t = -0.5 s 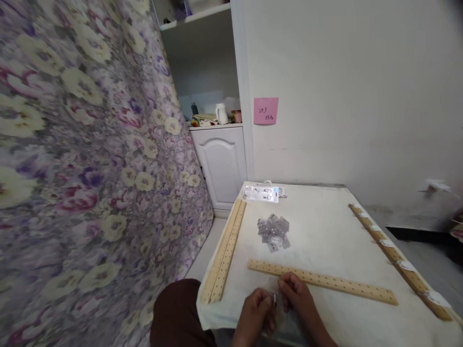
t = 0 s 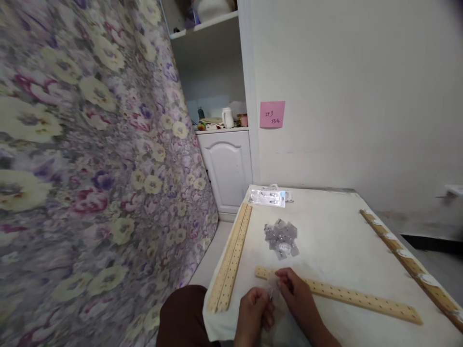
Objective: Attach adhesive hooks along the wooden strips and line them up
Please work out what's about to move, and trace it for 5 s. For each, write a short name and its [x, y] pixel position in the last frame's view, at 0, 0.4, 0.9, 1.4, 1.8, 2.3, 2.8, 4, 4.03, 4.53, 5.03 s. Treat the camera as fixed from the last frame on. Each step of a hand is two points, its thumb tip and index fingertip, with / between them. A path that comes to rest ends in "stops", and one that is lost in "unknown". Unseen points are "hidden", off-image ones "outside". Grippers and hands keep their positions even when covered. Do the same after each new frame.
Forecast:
clear adhesive hook: [271, 288] [262, 270] [259, 269] stops
left hand: [269, 291]/[269, 303] [259, 275]/[259, 284] [255, 275]/[257, 282] [254, 274]/[256, 281] [254, 272]/[257, 281] stops
right hand: [279, 282]/[277, 278] [270, 264]/[266, 262] [269, 264]/[265, 261] [269, 264]/[264, 260] [269, 264]/[264, 260] [269, 263]/[264, 259] [264, 266]/[264, 260] [264, 268]/[265, 262] [264, 268]/[265, 262] [278, 264]/[275, 260] [320, 293]/[314, 281]

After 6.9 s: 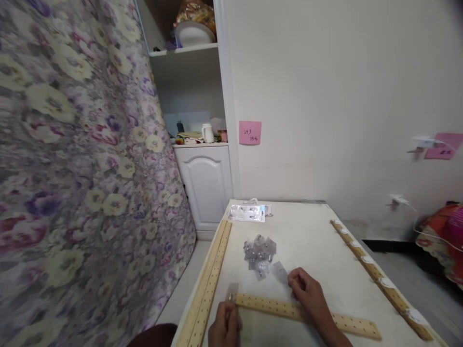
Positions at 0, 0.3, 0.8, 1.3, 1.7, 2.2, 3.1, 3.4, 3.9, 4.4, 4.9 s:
clear adhesive hook: [281, 273] [278, 305] [276, 325] [276, 318] [276, 325] [271, 330] [253, 303] stops
right hand: [290, 280]/[290, 285] [291, 315]/[286, 318] [290, 328]/[282, 327] [291, 325]/[282, 330] [286, 322]/[280, 312] [277, 322]/[272, 315] [259, 293]/[253, 290] [261, 292]/[255, 289] stops

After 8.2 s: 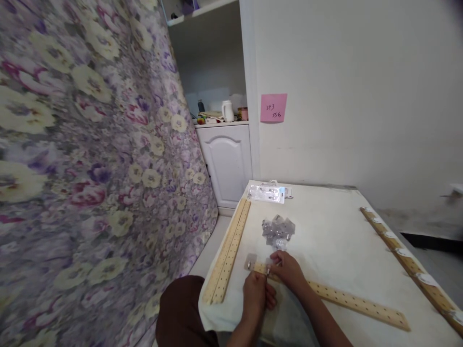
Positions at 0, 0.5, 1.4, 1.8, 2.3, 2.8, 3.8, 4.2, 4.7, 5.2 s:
dotted wooden strip: [317, 289] [317, 289] [313, 286] [305, 284] stops
clear adhesive hook: [269, 267] [269, 267] [262, 260] stops
clear adhesive hook: hidden hidden hidden hidden [279, 249] [279, 246] [290, 280] [287, 285] [292, 284] [286, 279]
left hand: [265, 269]/[268, 281] [266, 269]/[268, 281] [265, 275]/[266, 284] [266, 277]/[266, 284] [267, 276]/[267, 283] [268, 275]/[267, 283] [288, 281]/[283, 289] [288, 282]/[287, 295] [288, 287]/[286, 295] [283, 281]/[282, 292]
right hand: [271, 266]/[272, 259] [271, 266]/[272, 259] [302, 287]/[297, 280] [294, 285]/[289, 278] [287, 257]/[285, 256] [282, 249]/[282, 252] [299, 282]/[296, 284] [299, 287]/[292, 290] [303, 276]/[299, 274] [291, 269]/[287, 270]

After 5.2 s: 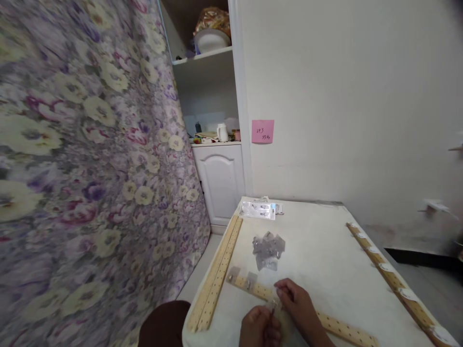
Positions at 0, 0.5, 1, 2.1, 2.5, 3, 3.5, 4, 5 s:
clear adhesive hook: [275, 301] [271, 293] stops
left hand: [271, 303]/[270, 316] [268, 300]/[268, 306] [266, 297]/[269, 303] [268, 292]/[274, 306] stops
right hand: [280, 290]/[276, 291] [276, 284]/[271, 284] [275, 283]/[270, 280] stops

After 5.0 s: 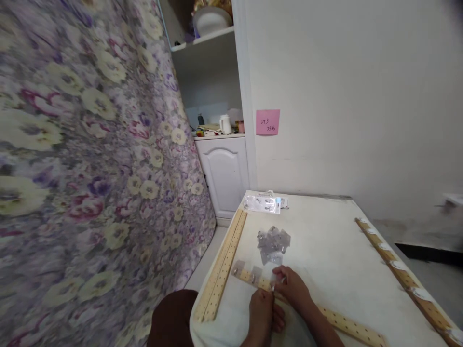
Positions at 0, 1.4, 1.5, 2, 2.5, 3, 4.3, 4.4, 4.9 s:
clear adhesive hook: [276, 258] [276, 258] [276, 258] [276, 258] [275, 255] [293, 263] [303, 293] [304, 295] [300, 292]
right hand: [275, 283]/[273, 272] [288, 289]/[289, 279] [296, 302]/[296, 289] [301, 305]/[298, 296] [283, 258]/[283, 259] [305, 268]/[303, 271] [306, 283]/[301, 281] [306, 285]/[301, 282] [304, 284]/[296, 280]

